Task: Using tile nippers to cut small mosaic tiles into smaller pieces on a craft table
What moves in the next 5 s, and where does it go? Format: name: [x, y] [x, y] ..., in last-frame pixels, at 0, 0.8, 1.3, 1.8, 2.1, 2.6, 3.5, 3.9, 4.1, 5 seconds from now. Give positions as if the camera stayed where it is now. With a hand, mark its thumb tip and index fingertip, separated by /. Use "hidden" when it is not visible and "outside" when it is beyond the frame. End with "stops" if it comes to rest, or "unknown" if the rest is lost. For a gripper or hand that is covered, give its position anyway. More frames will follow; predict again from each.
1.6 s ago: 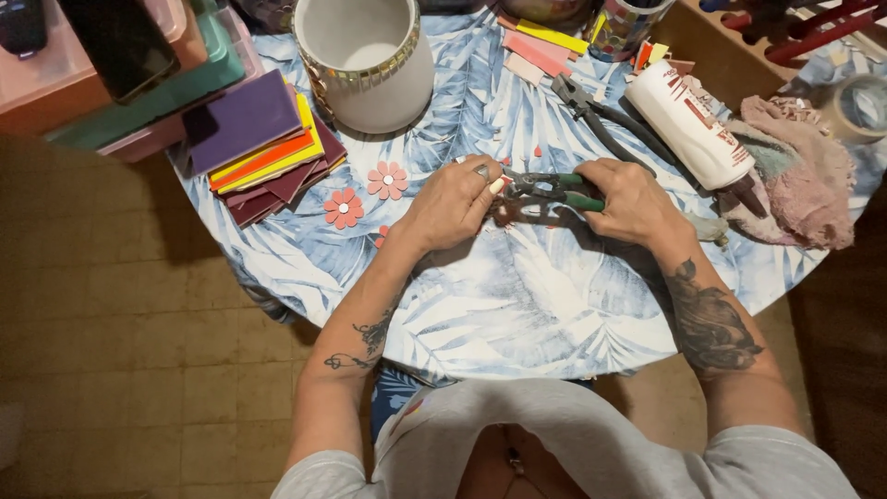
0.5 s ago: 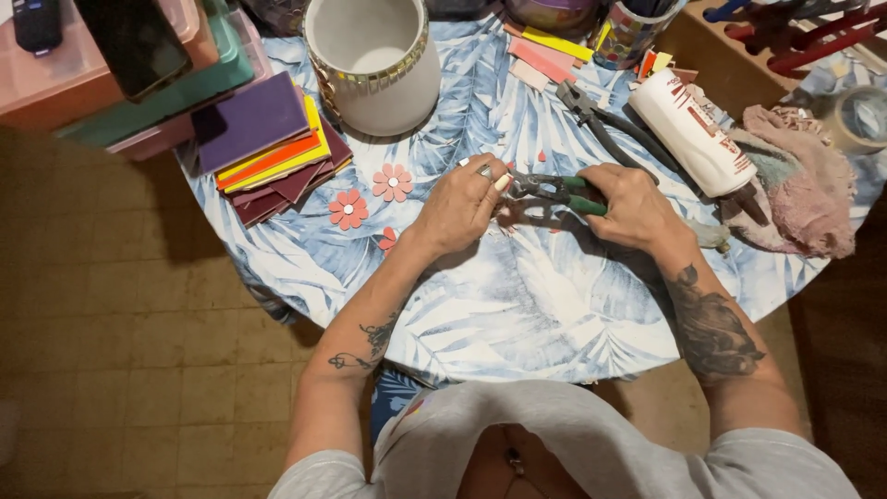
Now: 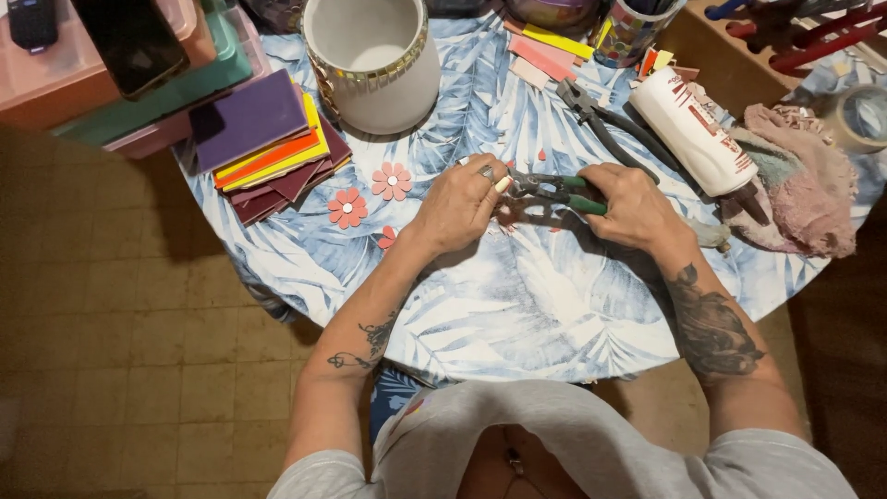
green-handled tile nippers: [556, 190] [554, 190] [556, 190] [551, 189] [550, 190] [547, 190] [549, 190] [548, 191] [548, 190] [582, 176]
small red tile piece: [511, 176] [511, 176] [509, 174] [506, 170] [505, 169] [504, 169] [504, 169] [504, 170] [503, 169] [532, 194]
left hand: [502, 183]/[501, 192] [501, 185]/[498, 192] [499, 184]/[502, 191] [499, 175]/[495, 187] [497, 175]/[495, 185] [498, 173]/[494, 184] [499, 175]/[494, 188] [498, 174]/[493, 188] [497, 175]/[493, 189] [525, 190]/[523, 203]
right hand: [576, 205]/[578, 185] [575, 203]/[576, 184] [576, 199]/[583, 194] [567, 205]/[568, 186] [569, 203]/[564, 186] [566, 206]/[561, 184] [570, 206]/[565, 187] [569, 206]/[565, 189] [570, 205]/[567, 190] [545, 212]/[548, 194]

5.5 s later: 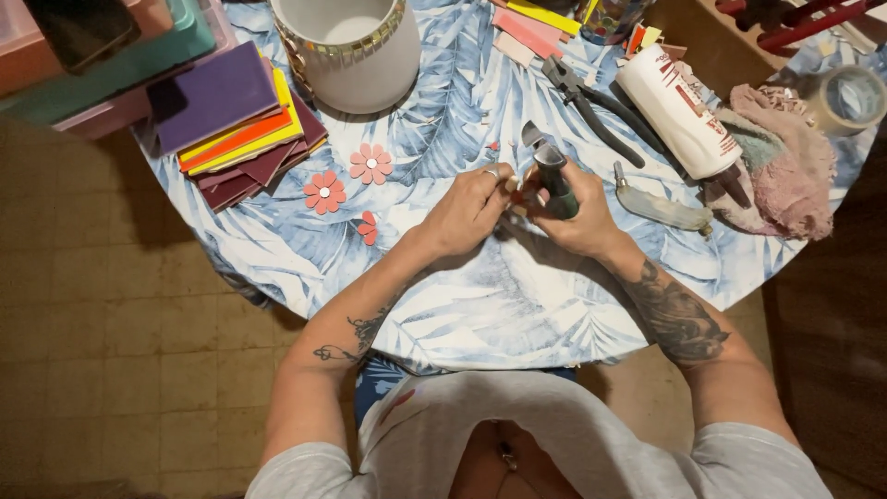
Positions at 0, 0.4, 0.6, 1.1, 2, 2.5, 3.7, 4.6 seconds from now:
green-handled tile nippers: [553, 175] [548, 190] [548, 192] [542, 161] [535, 175] stops
small red tile piece: [517, 195] [519, 200] [521, 202] [489, 149] [485, 157] stops
left hand: [508, 184]/[509, 202] [515, 181]/[508, 213] [522, 187]/[514, 219] [480, 152]/[473, 177] stops
right hand: [519, 202]/[526, 180] [518, 206]/[538, 176] [524, 204]/[540, 176] [553, 179]/[555, 158] [547, 193]/[548, 171] [562, 195]/[556, 176] [556, 188]/[551, 165] [552, 192]/[548, 167]

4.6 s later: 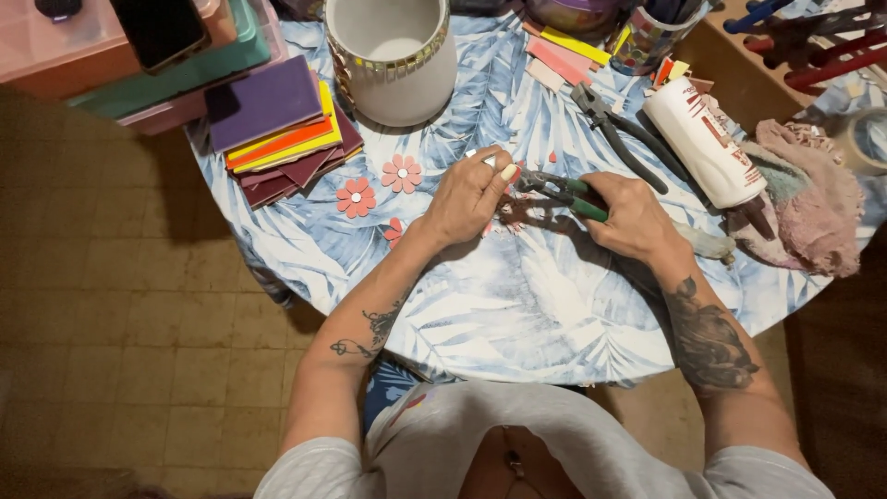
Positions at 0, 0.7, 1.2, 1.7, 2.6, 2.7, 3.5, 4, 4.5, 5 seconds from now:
green-handled tile nippers: [563, 191] [564, 193] [564, 193] [565, 193] [571, 181] [573, 181] [578, 176] [562, 187] [566, 185] [558, 188]
small red tile piece: [517, 175] [518, 173] [518, 173] [518, 174] [522, 164] [522, 164] [513, 154] [502, 153] [515, 161] [513, 155]
left hand: [510, 169]/[503, 186] [510, 171]/[506, 188] [506, 170]/[503, 188] [512, 171]/[508, 185] [505, 176]/[524, 153] [505, 188]/[522, 150] [504, 172]/[519, 144] [492, 155]/[499, 146] [510, 167]/[519, 171] [508, 161]/[504, 183]
right hand: [577, 211]/[574, 187] [580, 209]/[578, 190] [581, 204]/[586, 200] [578, 209]/[574, 187] [594, 204]/[590, 185] [596, 204]/[594, 186] [596, 199]/[596, 172] [586, 209]/[583, 181] [588, 207]/[586, 179] [574, 213]/[573, 184]

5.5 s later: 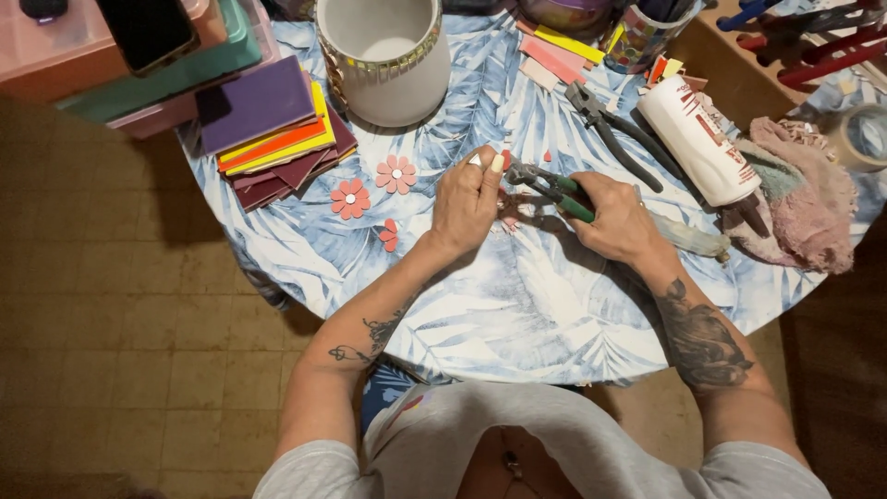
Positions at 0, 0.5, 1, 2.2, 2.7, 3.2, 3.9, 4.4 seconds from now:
small red tile piece: [504, 159] [505, 164] [504, 166] [514, 169] [515, 173] stops
left hand: [495, 163]/[492, 187] [496, 165]/[493, 191] [493, 169]/[492, 194] [505, 168]/[497, 191] [503, 172]/[498, 194] [505, 175]/[499, 194] stops

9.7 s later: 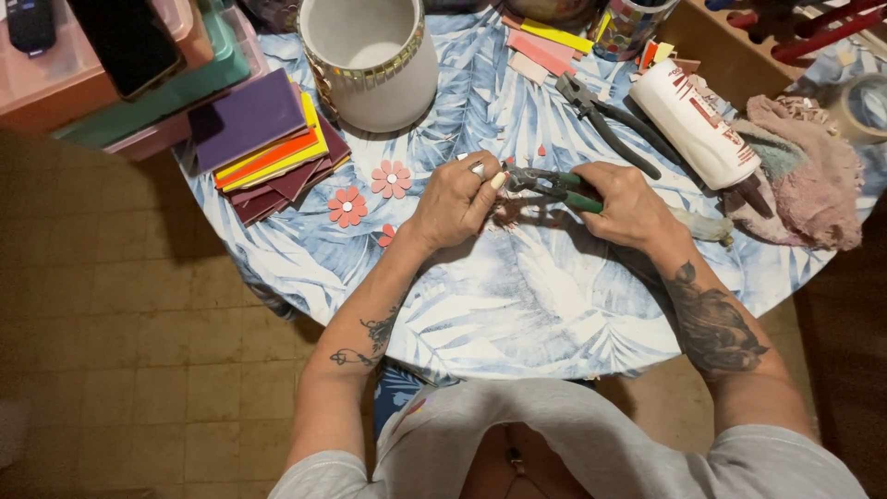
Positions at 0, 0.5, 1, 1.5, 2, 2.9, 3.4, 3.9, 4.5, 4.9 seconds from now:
right hand: [572, 201]/[567, 180] [577, 199]/[576, 189] [575, 202]/[570, 185] [573, 200]/[567, 183] [574, 200]/[567, 178] [569, 203]/[566, 183] [572, 204]/[564, 184] [577, 203]/[576, 196] [569, 204]/[562, 179] [569, 207]/[561, 179]

